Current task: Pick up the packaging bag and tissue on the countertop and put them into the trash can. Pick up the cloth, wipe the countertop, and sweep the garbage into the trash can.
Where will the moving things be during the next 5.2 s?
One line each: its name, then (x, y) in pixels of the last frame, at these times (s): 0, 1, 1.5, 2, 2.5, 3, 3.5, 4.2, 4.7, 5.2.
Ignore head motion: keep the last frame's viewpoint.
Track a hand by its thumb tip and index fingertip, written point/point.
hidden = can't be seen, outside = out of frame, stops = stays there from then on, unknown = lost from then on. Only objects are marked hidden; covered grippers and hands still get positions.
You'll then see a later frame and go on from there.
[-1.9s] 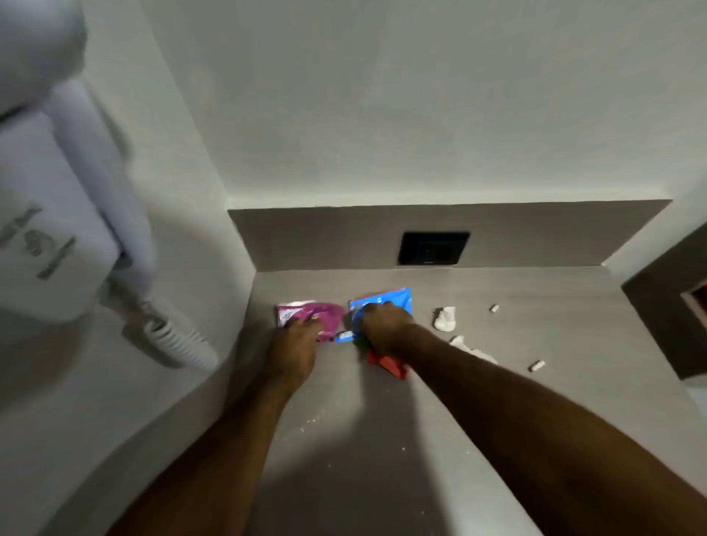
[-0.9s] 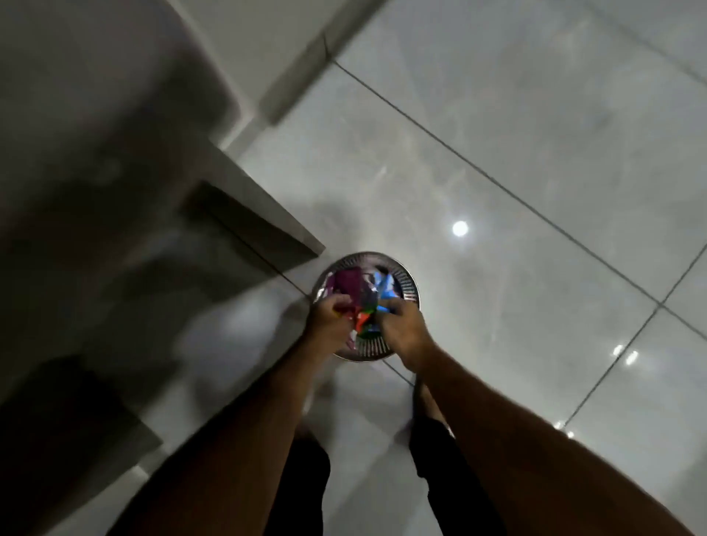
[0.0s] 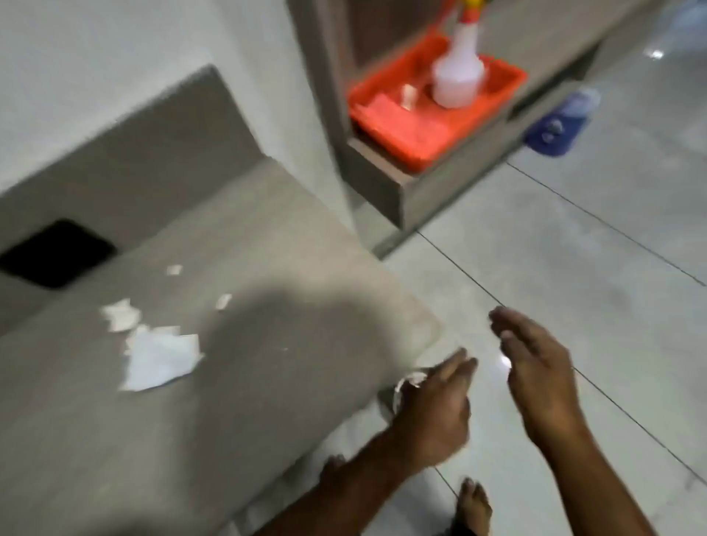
large white tissue: (160, 357) (307, 342) (449, 401) (446, 402) (435, 405) stops
small crumpled tissue: (120, 315) (237, 362) (419, 406) hidden hidden hidden hidden hidden hidden hidden
tiny white scrap: (173, 270) (173, 270) (173, 270) (173, 270) (173, 270) (254, 333) (382, 433) (420, 398) hidden hidden
left hand: (463, 406)/(467, 359) (216, 377)/(228, 365) (417, 405)/(417, 413) (425, 402)/(423, 374) (353, 376)/(353, 339) (171, 280)/(166, 257) (378, 449)/(392, 432) (423, 401)/(417, 394) (498, 366)/(493, 327) (327, 198)/(287, 192)
right hand: (501, 339)/(491, 312) (294, 373)/(288, 348) (456, 411)/(456, 402) (453, 402)/(446, 390) (401, 335)/(396, 321) (193, 311)/(202, 304) (397, 407)/(408, 397) (451, 415)/(453, 412) (491, 403)/(491, 395) (390, 91)/(392, 74)

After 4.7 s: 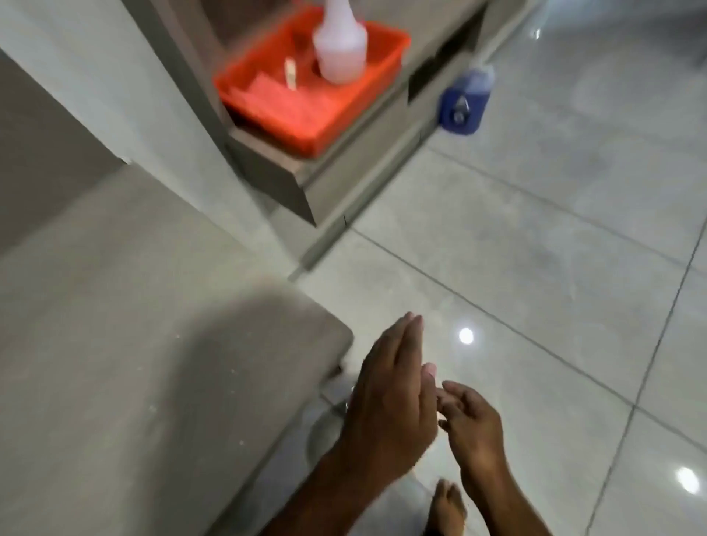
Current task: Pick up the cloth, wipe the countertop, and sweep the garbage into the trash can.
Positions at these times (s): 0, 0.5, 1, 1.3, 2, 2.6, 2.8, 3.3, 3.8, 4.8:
coral cleaning cloth: (285, 105) (285, 105) (253, 85) (238, 19) (469, 442) (487, 441) (484, 419) (35, 128) (169, 262) (120, 413)
round metal trash can: (387, 402) (387, 402) (387, 402) (387, 402) (389, 401) (382, 420) (360, 448) (333, 477) (300, 513) outside
left hand: (427, 362)/(417, 316) (199, 196)/(152, 197) (205, 188)/(156, 191) (198, 184)/(149, 184) (416, 413)/(405, 416) (369, 455)/(379, 455) (348, 487)/(354, 478) unknown
right hand: (439, 400)/(438, 390) (241, 47)/(242, 28) (254, 90)/(271, 98) (269, 37)/(268, 32) (468, 423)/(464, 421) (496, 425)/(482, 416) (483, 428)/(470, 394) (131, 218)/(59, 161) (145, 311)/(136, 276) (107, 426)/(145, 370)

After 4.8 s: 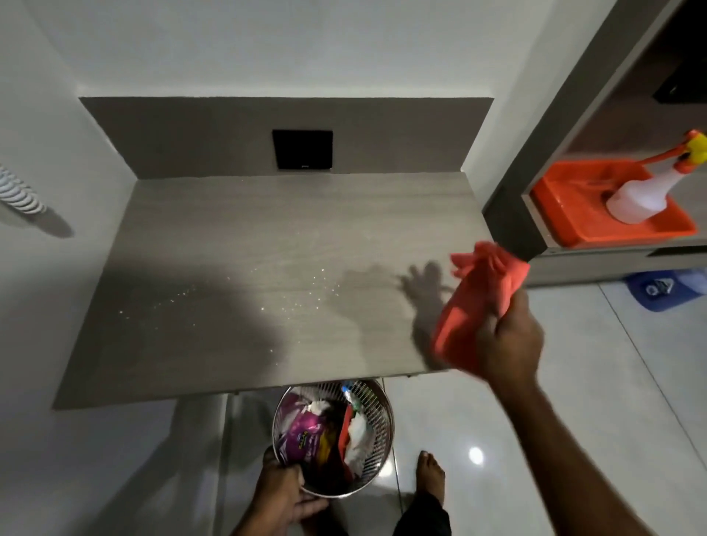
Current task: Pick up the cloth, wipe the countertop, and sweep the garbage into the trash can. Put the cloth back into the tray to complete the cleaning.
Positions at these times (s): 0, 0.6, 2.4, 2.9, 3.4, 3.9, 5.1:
coral cleaning cloth: (477, 306) (477, 319) (293, 220) (119, 309) (252, 418) (442, 426) (673, 352)
round metal trash can: (333, 437) (435, 420) (235, 435) (177, 443) (268, 458) (396, 453) (553, 496)
left hand: (302, 471)/(304, 445) (401, 445)/(407, 428) (196, 479)/(197, 457) (129, 462)/(132, 456) (236, 488)/(244, 470) (384, 478)/(384, 463) (660, 318)/(689, 301)
right hand: (495, 310)/(500, 300) (466, 333)/(467, 312) (294, 241)/(303, 236) (85, 339)/(97, 309) (254, 432)/(253, 412) (444, 436)/(445, 430) (632, 401)/(584, 388)

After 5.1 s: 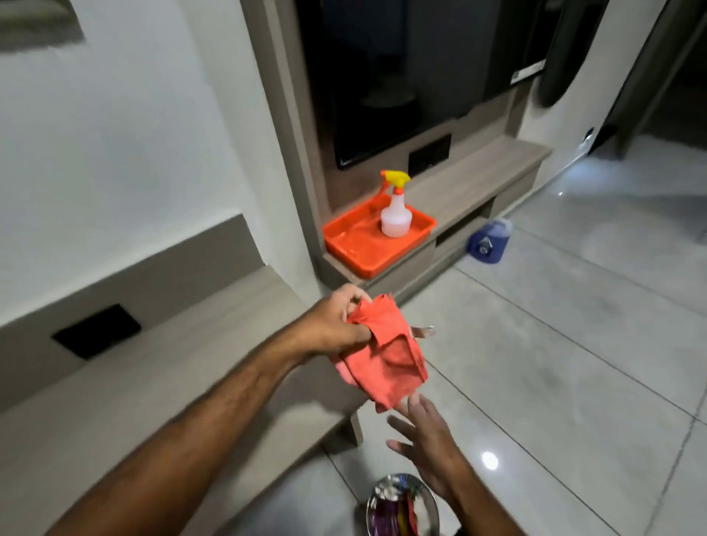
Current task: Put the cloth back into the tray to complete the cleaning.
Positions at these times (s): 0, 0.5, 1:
coral cleaning cloth: (383, 353) (381, 247) (357, 234)
left hand: (364, 335)/(373, 313) (349, 227)/(352, 200) (340, 216)/(350, 226)
right hand: (405, 392)/(399, 393) (396, 266)/(408, 256) (365, 245)/(368, 245)

